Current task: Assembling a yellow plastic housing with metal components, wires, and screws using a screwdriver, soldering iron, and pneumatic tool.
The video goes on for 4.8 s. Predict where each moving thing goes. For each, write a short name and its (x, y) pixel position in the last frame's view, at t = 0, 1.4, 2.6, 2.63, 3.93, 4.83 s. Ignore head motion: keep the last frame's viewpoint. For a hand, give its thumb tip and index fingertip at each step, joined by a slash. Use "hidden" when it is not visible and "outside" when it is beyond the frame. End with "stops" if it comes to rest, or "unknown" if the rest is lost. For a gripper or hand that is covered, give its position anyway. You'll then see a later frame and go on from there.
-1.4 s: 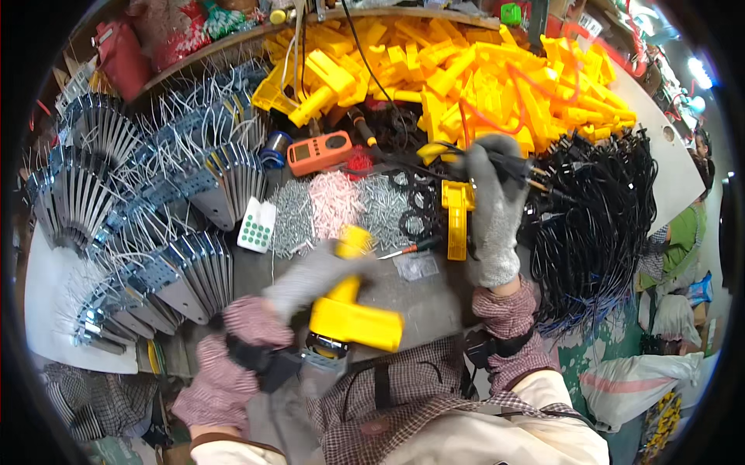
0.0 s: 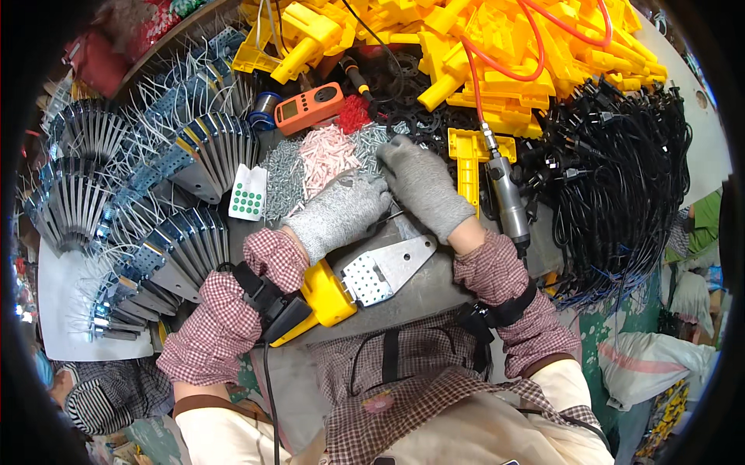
silver pneumatic screwdriver: (508, 200) (508, 200) (508, 200) (508, 200) (508, 200) (471, 192)
left hand: (371, 218)/(378, 202) (367, 241)/(378, 219) (354, 269)/(356, 265) (354, 270)/(356, 266) (363, 318)/(346, 275) (350, 298)/(328, 270)
right hand: (391, 166)/(390, 159) (395, 281)/(390, 269) (386, 295)/(380, 284) (386, 295)/(380, 285) (370, 310)/(362, 292) (481, 193)/(465, 153)

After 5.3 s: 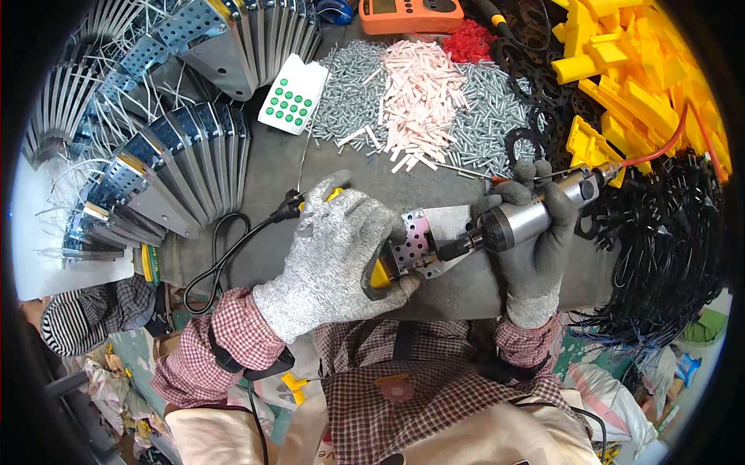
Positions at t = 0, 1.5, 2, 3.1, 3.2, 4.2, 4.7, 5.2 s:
yellow pipe welder with metal plate: (390, 256) (403, 248) (403, 246) (360, 272) (361, 271) (366, 285) (362, 277) (360, 281)
silver pneumatic screwdriver: (530, 216) (528, 202) (530, 200) (538, 233) (528, 228) (502, 208) (521, 239) (510, 242)
left hand: (398, 277)/(388, 235) (390, 246)/(388, 229) (385, 252)/(384, 222) (325, 312)/(308, 288) (327, 309)/(299, 274) (319, 309)/(304, 272) (326, 304)/(299, 273) (324, 305)/(298, 272)
right hand: (557, 191)/(550, 169) (564, 182)/(548, 148) (568, 175)/(547, 137) (590, 212)/(573, 176) (576, 207)/(558, 173) (539, 191)/(525, 167) (562, 220)/(547, 188) (544, 215)/(529, 206)

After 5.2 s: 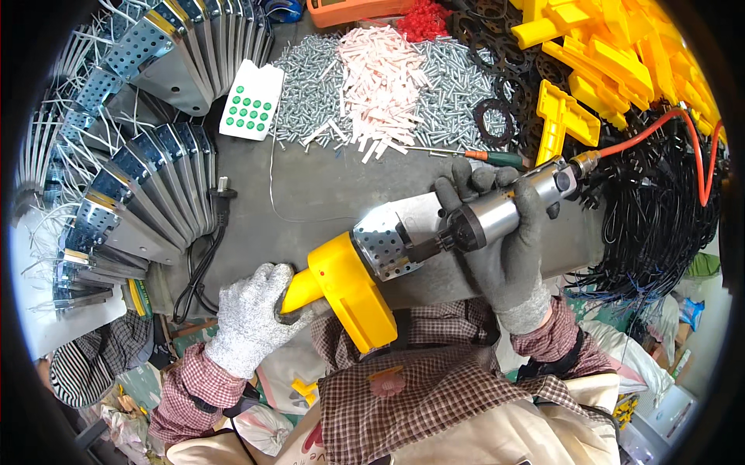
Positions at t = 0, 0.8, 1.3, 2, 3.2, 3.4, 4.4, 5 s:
yellow pipe welder with metal plate: (349, 277) (415, 276) (338, 285) (313, 215) (313, 215) (313, 215) (327, 200) (247, 166)
black power cord with plug: (203, 256) (216, 259) outside (420, 33) outside outside (427, 31) hidden
silver pneumatic screwdriver: (495, 215) (588, 192) stops
white sheet of green stickers: (251, 101) (251, 101) (251, 101) (269, 91) (270, 64) (266, 94) (249, 105) (249, 105)
left hand: (317, 307)/(286, 279) (336, 269)/(374, 258) (504, 259)/(449, 211) (264, 127)/(245, 92) (268, 70)/(267, 64) (283, 156)/(235, 107) (363, 314)/(309, 258) (329, 148)/(252, 69)
right hand: (525, 183)/(508, 176) (257, 177)/(251, 171) outside outside (292, 59)/(298, 40) (314, 85)/(319, 67) outside unknown

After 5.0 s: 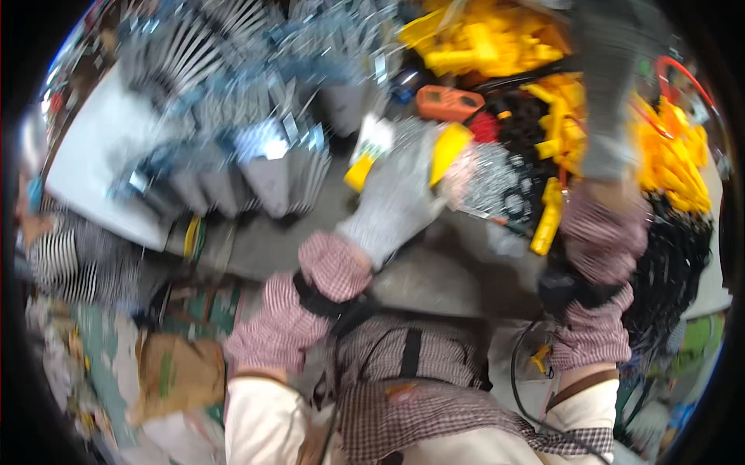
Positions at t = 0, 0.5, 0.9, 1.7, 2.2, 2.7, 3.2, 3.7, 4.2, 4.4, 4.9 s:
yellow pipe welder with metal plate: (413, 169) (259, 398) hidden hidden hidden hidden hidden hidden hidden hidden hidden
left hand: (448, 183)/(432, 128) (280, 409)/(279, 396) (233, 312)/(250, 306) (196, 127)/(232, 117) (526, 455)/(563, 443) (537, 441)/(562, 429) outside/(590, 458) (546, 393)/(564, 376) (523, 304)/(553, 284) (366, 80)/(373, 48) (441, 258)/(454, 237)
right hand: (445, 57)/(445, 36) (400, 344)/(380, 316) (373, 334)/(358, 310) (219, 328)/(215, 304) (387, 371)/(364, 356) (413, 365)/(388, 348) (441, 379)/(418, 359) (445, 337)/(424, 320) (463, 308)/(450, 300) (434, 289)/(427, 277) (547, 201)/(548, 194)

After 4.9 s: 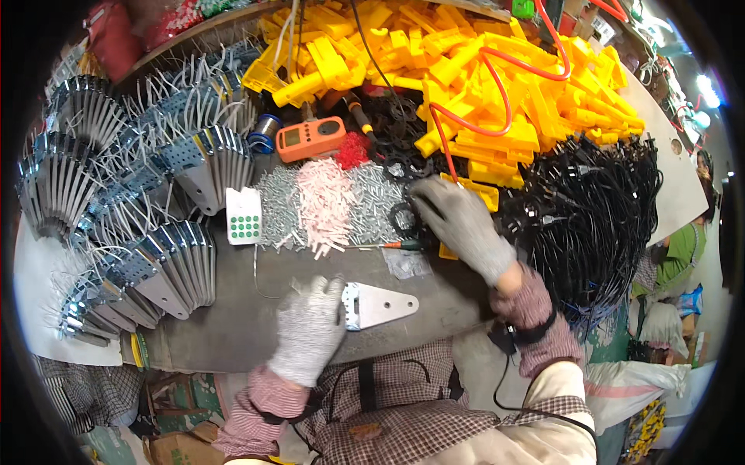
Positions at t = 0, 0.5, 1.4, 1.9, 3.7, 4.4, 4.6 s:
metal heating plate with wires: (372, 306) (381, 297) (394, 295) (368, 309) (367, 304) (381, 300) (381, 300)
black ring gasket: (404, 217) (417, 176) (314, 319) (335, 318) (342, 312) (342, 312) hidden
yellow plastic housing: hidden hidden hidden hidden (283, 339) (327, 330) (322, 334)
left hand: (335, 305)/(339, 280) (316, 308)/(299, 268) (327, 342)/(313, 294) (359, 347)/(343, 285) (271, 300)/(283, 283) (343, 370)/(343, 299) (333, 374)/(348, 308)
right hand: (421, 204)/(421, 194) (411, 180)/(415, 160) (338, 327)/(327, 311) (389, 298)/(366, 266) (382, 354)/(350, 304) (379, 194)/(383, 187) (390, 198)/(392, 191)

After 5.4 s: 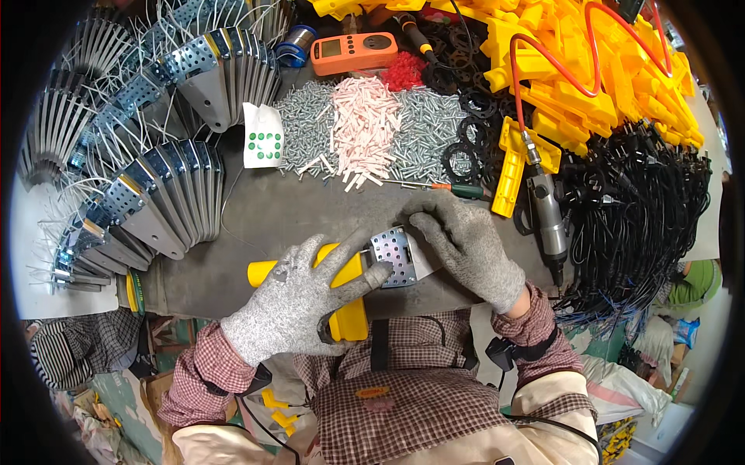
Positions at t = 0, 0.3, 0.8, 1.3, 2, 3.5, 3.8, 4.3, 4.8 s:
silver pneumatic screwdriver: (547, 215) (547, 215) (547, 215) (547, 215) (547, 215) (495, 213) (496, 217) (496, 224) (500, 230)
yellow plastic housing: (340, 293) (347, 294) (353, 298) (355, 297) (359, 302) (361, 305) (362, 306) (365, 306) (368, 304)
left hand: (344, 343)/(379, 272) (351, 343)/(385, 270) (359, 345)/(390, 270) (358, 341)/(387, 273) (362, 341)/(380, 253) (373, 348)/(393, 275) (372, 350)/(393, 278) (374, 346)/(388, 264) (379, 342)/(386, 255)
right hand: (414, 225)/(411, 213) (394, 256)/(390, 245) (386, 256)/(377, 231) (401, 200)/(398, 188) (412, 273)/(409, 260) (532, 190)/(527, 172) (528, 196)/(528, 178) (527, 201)/(521, 175) (533, 206)/(530, 183)

